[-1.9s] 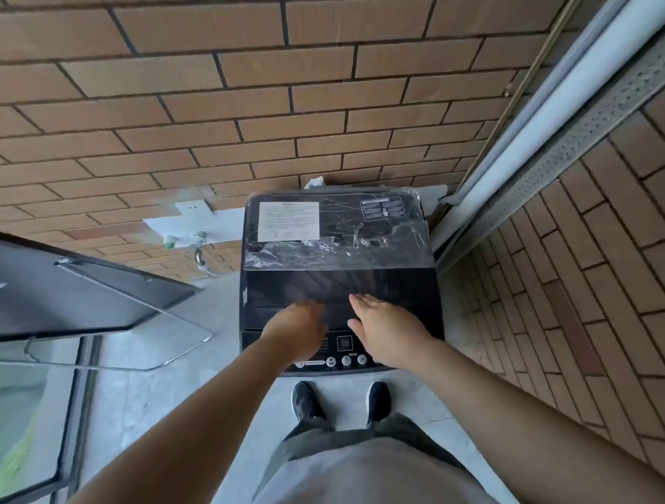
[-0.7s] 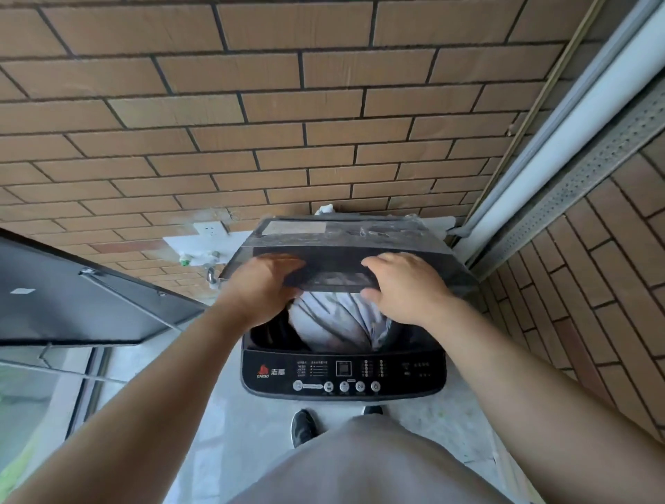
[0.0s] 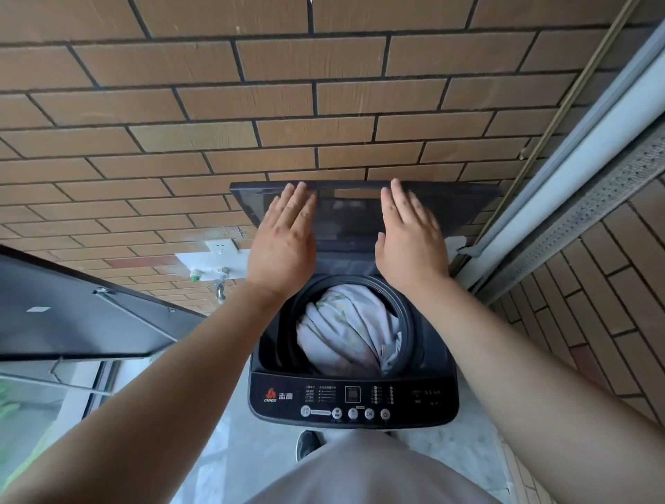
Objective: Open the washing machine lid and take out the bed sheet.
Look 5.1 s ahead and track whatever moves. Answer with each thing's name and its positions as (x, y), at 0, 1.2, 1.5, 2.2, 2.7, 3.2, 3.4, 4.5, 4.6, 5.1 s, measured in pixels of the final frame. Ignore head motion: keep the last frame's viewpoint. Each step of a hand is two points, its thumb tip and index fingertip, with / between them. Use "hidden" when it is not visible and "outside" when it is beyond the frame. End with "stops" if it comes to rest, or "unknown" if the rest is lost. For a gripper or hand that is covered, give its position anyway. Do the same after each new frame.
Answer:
dark translucent washing machine lid: (351, 215) (383, 214) stops
white floral bed sheet: (348, 330) (348, 330) (348, 330) (348, 330) (345, 327) (346, 326) (343, 325) (367, 328) (361, 325) (350, 311)
left hand: (303, 233)/(307, 199) (310, 310)/(312, 279) (317, 341)/(317, 319) (317, 363)/(309, 377) (314, 363)/(307, 374) (314, 364)/(308, 375) (315, 365)/(309, 375) (395, 267)/(366, 243) (393, 257)/(367, 237) (334, 230)/(345, 235)
right hand: (385, 235)/(389, 190) (389, 253)/(368, 224) (396, 341)/(381, 337) (385, 356)/(378, 357) (382, 365)/(381, 355) (368, 348)/(372, 347) (367, 347)/(372, 352) (407, 171)/(390, 178) (395, 187)/(379, 194) (394, 267)/(379, 247)

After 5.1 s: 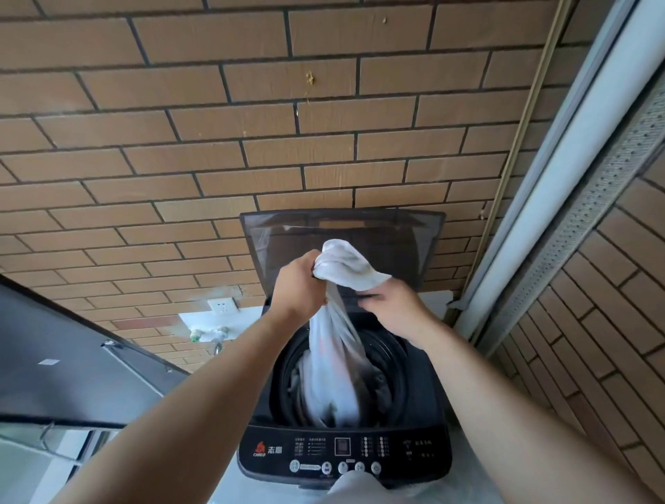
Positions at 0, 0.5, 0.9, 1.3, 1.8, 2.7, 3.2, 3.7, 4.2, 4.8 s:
white floral bed sheet: (335, 353) (328, 349) (329, 336) (326, 326) (323, 335) (320, 357) (314, 363) (306, 343) (305, 356) (311, 342)
left hand: (312, 274)/(323, 278) (345, 253)/(320, 247) (309, 288)/(275, 298) (309, 236)/(306, 243) (273, 248)/(286, 240) (309, 285)/(303, 284) (304, 270)/(315, 267) (293, 259)/(303, 258) (320, 283)/(293, 279) (299, 272)/(315, 264)
right hand: (366, 305)/(354, 289) (331, 312)/(329, 313) (350, 289)/(354, 306) (336, 289)/(339, 293) (337, 308)/(338, 298) (350, 320)/(347, 317) (337, 316)/(336, 327) (331, 253)/(325, 259) (328, 318)/(336, 331) (326, 231)/(321, 241)

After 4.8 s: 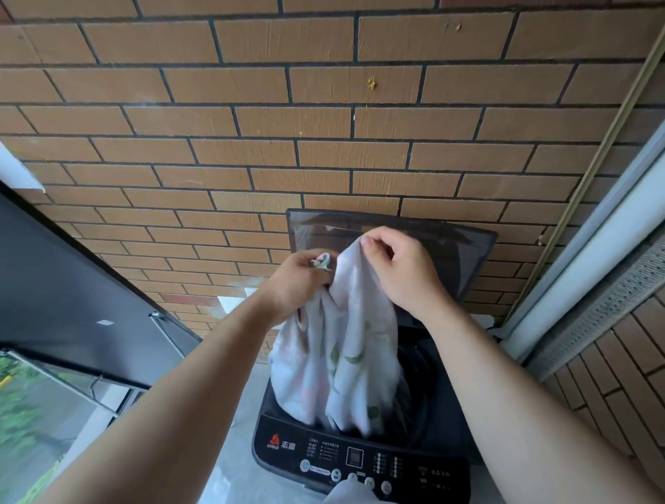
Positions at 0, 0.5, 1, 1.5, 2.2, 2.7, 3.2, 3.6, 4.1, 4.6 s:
white floral bed sheet: (338, 348) (335, 365) (339, 356) (334, 363) (345, 363) (346, 385) (355, 378) (349, 360) (356, 349) (351, 356)
left hand: (335, 277)/(352, 272) (359, 274)/(340, 291) (357, 293)/(342, 285) (340, 279)/(330, 283) (365, 297)/(366, 250) (349, 319)/(341, 324) (354, 304)/(325, 299) (319, 279)/(334, 265) (355, 275)/(338, 268) (325, 267)/(315, 287)
right hand: (367, 240)/(361, 250) (357, 329)/(361, 332) (374, 250)/(388, 274) (353, 344)/(356, 346) (377, 253)/(384, 272) (383, 277)/(416, 296) (395, 289)/(404, 303) (396, 289)/(430, 294) (391, 256)/(411, 280) (428, 279)/(416, 247)

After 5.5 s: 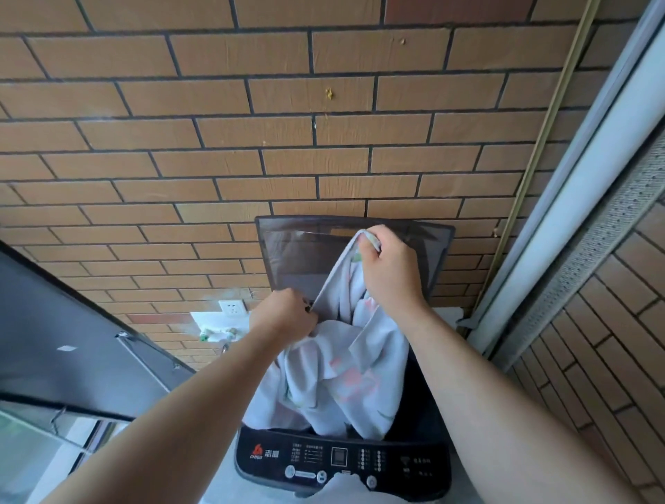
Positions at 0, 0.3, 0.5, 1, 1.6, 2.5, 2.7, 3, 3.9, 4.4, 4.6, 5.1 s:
white floral bed sheet: (332, 364) (335, 338) (336, 338) (333, 354) (335, 344) (335, 361) (337, 359) (336, 335) (341, 364) (332, 337) (334, 342) (339, 347)
left hand: (308, 318)/(299, 321) (296, 269)/(298, 280) (314, 254)/(307, 267) (315, 300)/(302, 304) (300, 256)/(298, 270) (333, 328)/(313, 333) (318, 319)/(311, 325) (309, 238)/(307, 246) (325, 332)/(310, 336) (315, 225)/(318, 218) (325, 241)/(326, 233) (315, 270)/(307, 270)
right hand: (366, 238)/(361, 247) (397, 272)/(384, 238) (352, 274)/(355, 219) (354, 255)/(360, 269) (380, 273)/(363, 235) (349, 245)/(370, 270) (365, 246)/(383, 271) (387, 283)/(384, 258) (357, 251)/(377, 269) (351, 274)/(360, 225) (355, 252)/(350, 250) (396, 252)/(388, 236)

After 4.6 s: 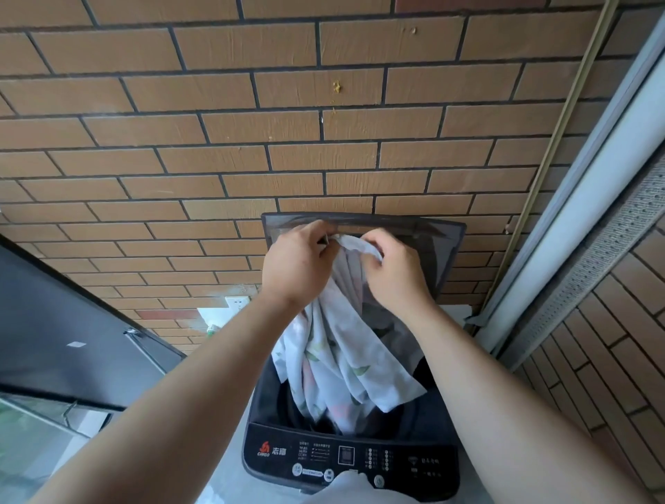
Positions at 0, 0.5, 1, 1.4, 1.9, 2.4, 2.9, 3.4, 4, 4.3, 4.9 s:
white floral bed sheet: (343, 343) (348, 347) (347, 347) (339, 341) (343, 337) (343, 329) (340, 350) (340, 340) (345, 345) (348, 348) (343, 361)
left hand: (333, 240)/(334, 232) (323, 269)/(315, 269) (340, 268)/(325, 271) (322, 268)/(300, 279) (345, 257)/(331, 250) (310, 249)/(306, 250) (321, 278)/(310, 279) (284, 277)/(279, 289) (331, 261)/(305, 252) (307, 304)/(318, 271) (319, 267)/(311, 282)
right hand: (365, 251)/(359, 249) (407, 250)/(398, 235) (366, 239)/(358, 240) (409, 257)/(396, 256) (371, 251)/(350, 245) (376, 260)/(362, 239) (337, 250)/(349, 259) (387, 255)/(385, 263) (367, 264)/(376, 279) (361, 255)/(369, 277) (343, 269)/(338, 278)

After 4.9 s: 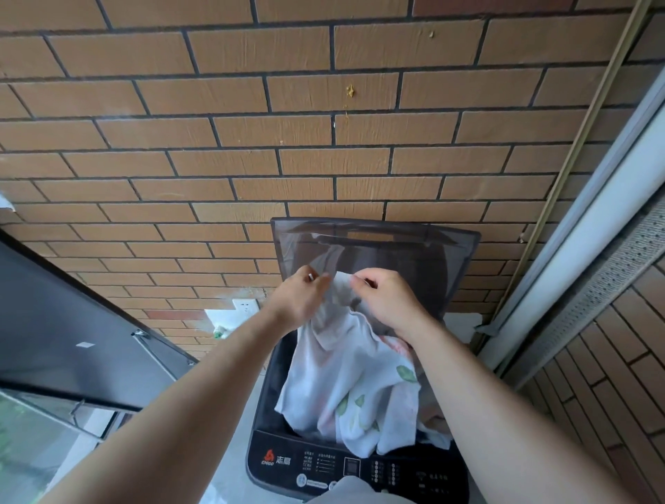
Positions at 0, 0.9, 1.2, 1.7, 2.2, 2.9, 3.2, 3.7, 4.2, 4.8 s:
white floral bed sheet: (351, 374) (354, 376) (355, 379) (352, 378) (350, 358) (354, 372) (350, 381) (344, 364) (351, 349) (341, 331)
left hand: (329, 276)/(320, 291) (336, 294)/(336, 307) (343, 305)/(340, 302) (325, 293)/(320, 286) (278, 249)/(279, 247) (339, 309)/(331, 297) (315, 285)/(320, 296) (300, 257)/(305, 272) (351, 285)/(332, 243) (306, 233)/(310, 223)
right hand: (353, 278)/(348, 288) (359, 285)/(352, 292) (352, 292)/(340, 297) (352, 345)/(365, 327) (402, 308)/(421, 317) (357, 291)/(366, 299) (355, 347)/(365, 304) (351, 348)/(365, 333) (382, 257)/(383, 243) (368, 317)/(377, 305)

